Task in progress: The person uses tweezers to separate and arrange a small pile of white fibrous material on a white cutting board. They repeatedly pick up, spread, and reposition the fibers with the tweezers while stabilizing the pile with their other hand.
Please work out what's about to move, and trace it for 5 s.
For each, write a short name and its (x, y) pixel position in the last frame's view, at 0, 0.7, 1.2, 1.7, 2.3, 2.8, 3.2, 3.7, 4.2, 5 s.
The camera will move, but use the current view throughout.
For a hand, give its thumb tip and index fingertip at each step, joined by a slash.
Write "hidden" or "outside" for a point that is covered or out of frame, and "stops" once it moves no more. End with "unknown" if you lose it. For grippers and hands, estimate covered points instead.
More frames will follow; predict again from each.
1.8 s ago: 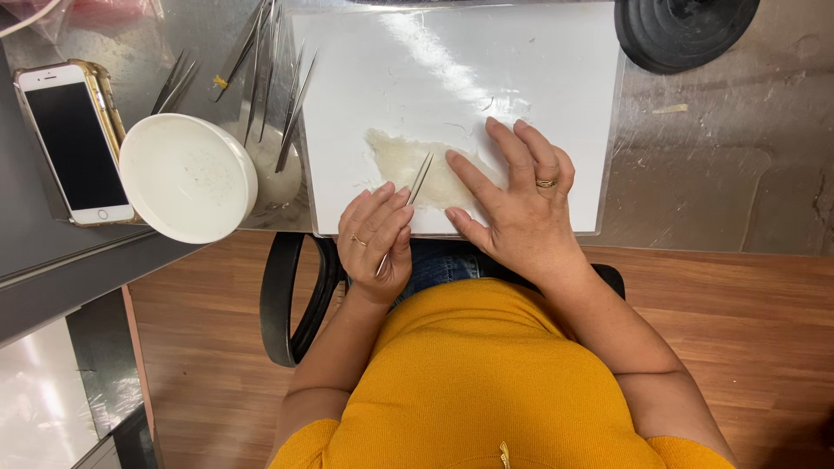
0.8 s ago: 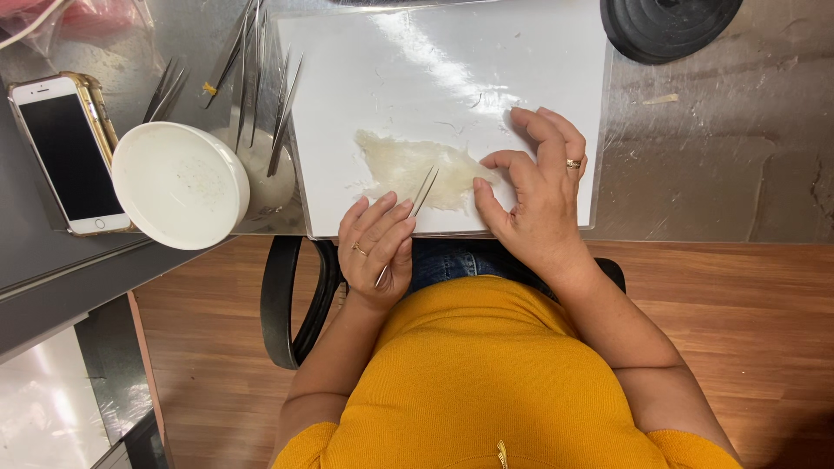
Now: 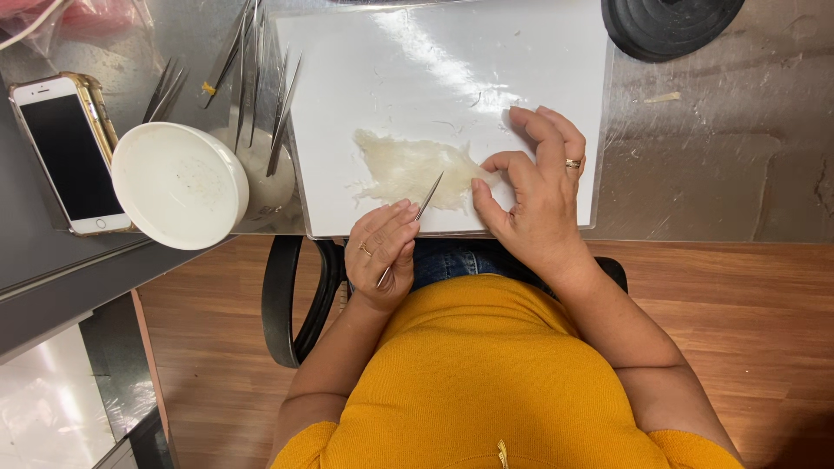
metal tweezers: (410, 228) (214, 271) (364, 228) (361, 226) (360, 223) (354, 225) (348, 228) (345, 233) (272, 267) (354, 227)
clump of white fibrous material: (420, 169) (420, 169) (420, 169) (420, 169) (420, 169) (420, 169) (420, 169) (420, 169) (420, 169) (402, 162)
left hand: (409, 241)/(416, 226) (226, 281)/(217, 259) (368, 242)/(370, 225) (366, 240)/(368, 222) (364, 237)/(368, 220) (355, 241)/(361, 224) (346, 237)/(354, 223) (335, 243)/(350, 227) (276, 286)/(270, 266) (358, 240)/(359, 223)
right hand: (478, 177)/(489, 172) (468, 184)/(477, 162) (404, 215)/(401, 176) (395, 206)/(395, 167) (395, 204)/(397, 162) (398, 205)/(396, 165) (397, 205)/(398, 169) (376, 189)/(392, 164) (412, 156)/(426, 166) (396, 192)/(385, 170)

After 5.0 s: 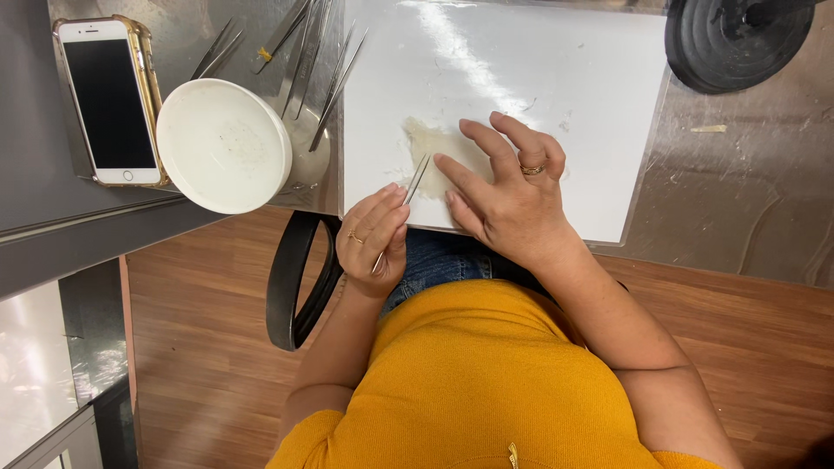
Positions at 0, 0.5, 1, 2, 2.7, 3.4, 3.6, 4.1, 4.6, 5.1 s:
right hand: (448, 183)/(441, 159) (453, 175)/(447, 149) (451, 180)/(445, 151) (438, 188)/(438, 159) (438, 188)/(436, 158) (435, 191)/(441, 146) (436, 190)/(442, 147) (433, 193)/(439, 151) (428, 197)/(438, 154) (428, 198)/(437, 151)

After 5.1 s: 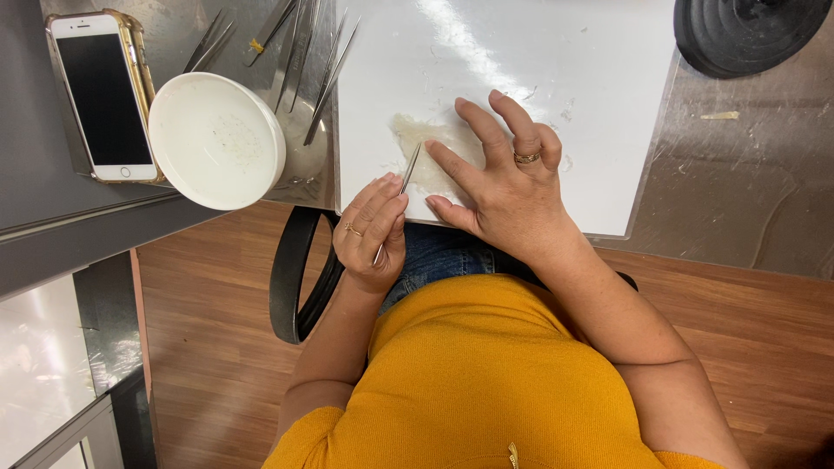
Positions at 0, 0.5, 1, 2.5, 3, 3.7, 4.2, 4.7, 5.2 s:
metal tweezers: (396, 203) (396, 203) (397, 202) (290, 246) (348, 229) (401, 204) stops
left hand: (400, 216)/(405, 196) (398, 218)/(405, 200) (397, 216)/(405, 197) (293, 260)/(292, 238) (352, 241)/(355, 225) (404, 219)/(409, 200) stops

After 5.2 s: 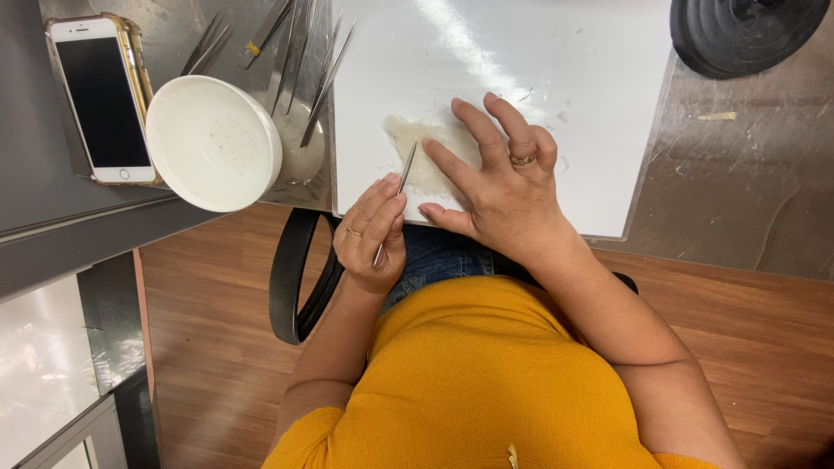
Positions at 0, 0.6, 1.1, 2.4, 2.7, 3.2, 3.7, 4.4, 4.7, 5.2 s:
metal tweezers: (396, 203) (352, 222) (238, 258) (408, 204) (407, 204) (362, 224) (233, 255) (415, 224) (429, 225) (421, 241)
clump of white fibrous material: (427, 155) (427, 155) (434, 159) (448, 159) stops
left hand: (396, 218)/(403, 197) (352, 237)/(357, 218) (230, 262)/(235, 244) (409, 219)/(414, 199) (408, 216)/(414, 200) (364, 233)/(367, 215) (224, 253)/(232, 238) (421, 233)/(426, 219) (434, 238)/(441, 221) (422, 253)/(431, 240)
right hand: (414, 205)/(430, 144) (418, 206)/(440, 145) (474, 146)/(474, 153) (458, 156)/(448, 138) (457, 155)/(449, 139) (464, 157)/(458, 134) (499, 162)/(518, 119) (520, 173)/(535, 159) (477, 201)/(530, 144) (509, 187)/(542, 141)

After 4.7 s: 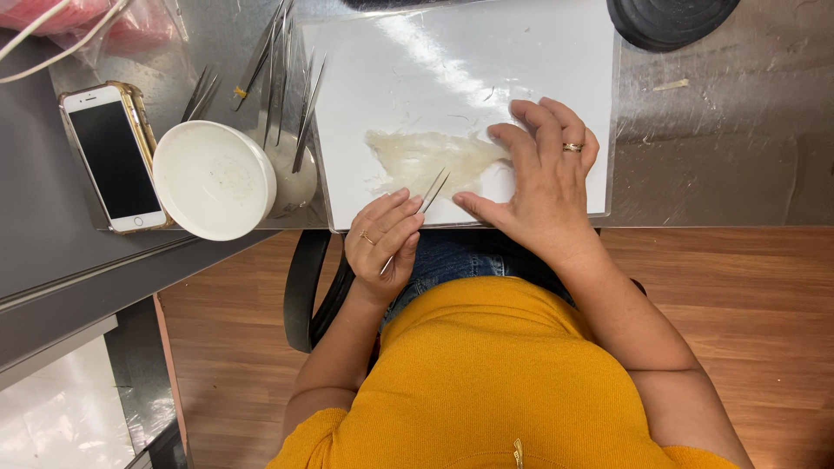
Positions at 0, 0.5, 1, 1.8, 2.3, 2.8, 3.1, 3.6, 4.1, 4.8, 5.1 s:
metal tweezers: (413, 221) (408, 238) (392, 243) (371, 236) (303, 233) (357, 152) (358, 156) (313, 181) (373, 212) (381, 228) (392, 227)
left hand: (419, 233)/(424, 216) (411, 249)/(418, 236) (390, 250)/(398, 237) (370, 243)/(379, 228) (313, 225)/(341, 212) (374, 151)/(377, 129) (376, 151)/(372, 140) (317, 184)/(336, 155) (376, 218)/(379, 201) (389, 233)/(393, 218) (399, 232)/(402, 218)
right hand: (456, 195)/(493, 134) (483, 177)/(503, 129) (477, 189)/(487, 189) (479, 190)/(471, 182) (473, 178)/(488, 139) (479, 164)/(491, 143) (488, 156)/(497, 142) (476, 193)/(509, 104) (462, 180)/(478, 138) (444, 193)/(442, 184) (444, 190)/(443, 183)

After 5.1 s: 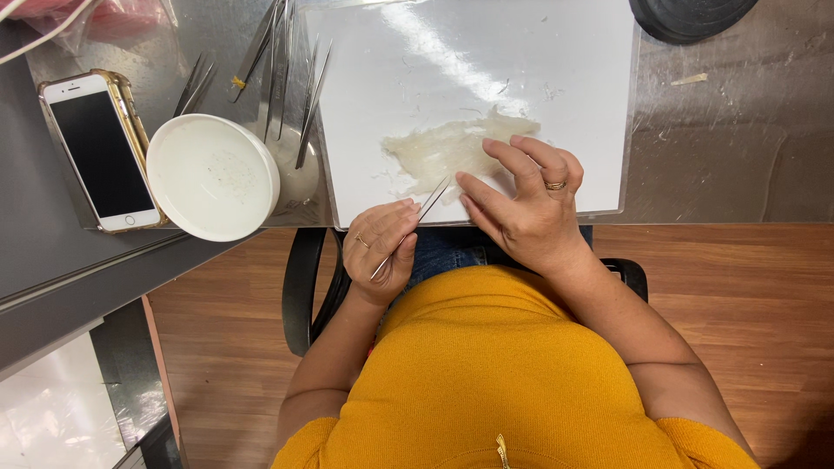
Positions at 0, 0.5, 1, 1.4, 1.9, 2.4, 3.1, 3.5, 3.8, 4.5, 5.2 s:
metal tweezers: (409, 228) (411, 227) (403, 228) (401, 229) (252, 267) (409, 231) (412, 228) (411, 230) (414, 229) (408, 231) (390, 237)
left hand: (417, 233)/(420, 219) (418, 233)/(423, 219) (405, 235)/(413, 221) (403, 233)/(410, 220) (262, 271)/(255, 253) (415, 239)/(416, 226) (413, 234)/(419, 221) (408, 239)/(416, 223) (411, 238)/(419, 223) (403, 239)/(411, 224) (387, 241)/(398, 225)
right hand: (465, 189)/(463, 183) (467, 190)/(464, 182) (445, 184)/(462, 172) (445, 177)/(456, 182) (449, 176)/(459, 181) (455, 177)/(460, 181) (457, 180)/(459, 181) (459, 181)/(460, 184) stops

